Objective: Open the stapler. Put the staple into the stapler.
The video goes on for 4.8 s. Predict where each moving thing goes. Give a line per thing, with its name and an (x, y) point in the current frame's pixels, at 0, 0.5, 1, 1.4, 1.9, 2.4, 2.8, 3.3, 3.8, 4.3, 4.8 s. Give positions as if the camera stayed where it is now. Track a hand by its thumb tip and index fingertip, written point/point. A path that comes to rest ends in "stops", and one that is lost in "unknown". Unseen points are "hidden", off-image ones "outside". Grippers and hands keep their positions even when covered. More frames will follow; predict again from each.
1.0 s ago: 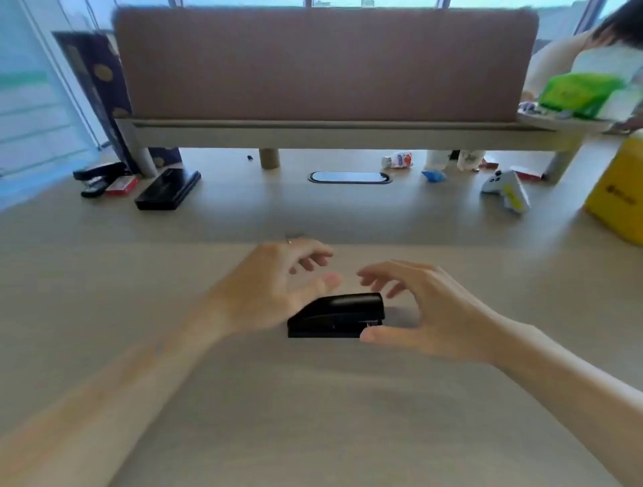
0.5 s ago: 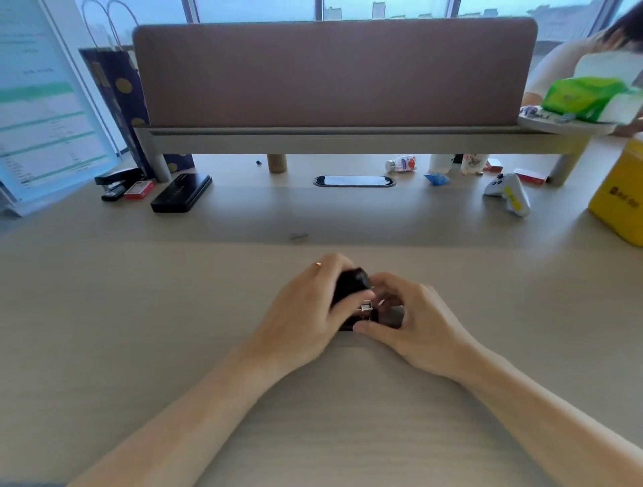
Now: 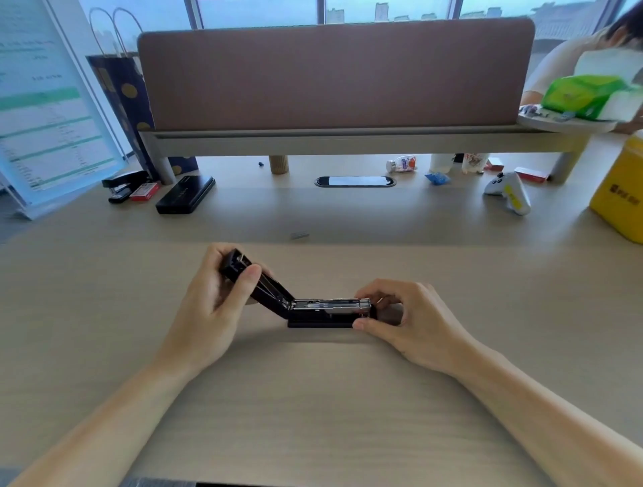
small strip of staples: (299, 236) (299, 236) (299, 236) (299, 236) (299, 236) (314, 226) (332, 256) (340, 253) (332, 270) (349, 301) (347, 301)
left hand: (255, 262)/(248, 268) (266, 314)/(275, 297) (266, 320)/(273, 301) (267, 320)/(273, 302) (299, 239)/(296, 221) (305, 229)/(311, 223) (329, 259)/(336, 250) (335, 252)/(330, 253) (330, 273)/(330, 272) (343, 299)/(349, 296) (342, 302)/(347, 299)
right hand: (358, 323)/(358, 304) (358, 322)/(358, 305) (357, 321)/(358, 303) (359, 320)/(358, 303) (359, 260)/(354, 264) (360, 248)/(356, 256) (341, 244)/(337, 264) (348, 248)/(345, 256) (368, 296)/(368, 286) (364, 314)/(362, 305) (368, 310)/(363, 306)

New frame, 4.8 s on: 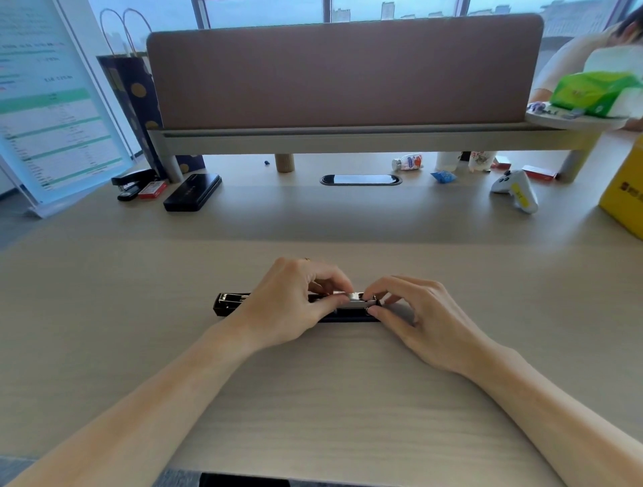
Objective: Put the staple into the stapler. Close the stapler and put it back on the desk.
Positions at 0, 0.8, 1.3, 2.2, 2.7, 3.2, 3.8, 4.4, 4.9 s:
black stapler: (332, 311) (337, 308) (324, 308) (350, 304) (363, 302) (339, 301) (310, 197) (311, 184) (312, 183)
left hand: (347, 298)/(352, 295) (339, 305)/(334, 300) (263, 317)/(274, 303) (367, 260)/(333, 291) (371, 261)/(342, 305) (330, 314)/(316, 295) (305, 207)/(292, 199) (306, 191)/(296, 184) (309, 192)/(297, 185)
right hand: (373, 307)/(368, 303) (374, 307)/(375, 299) (371, 309)/(370, 293) (368, 310)/(373, 260) (369, 312)/(374, 259) (395, 275)/(387, 259) (355, 253)/(353, 229) (349, 247)/(347, 222) (350, 248)/(348, 224)

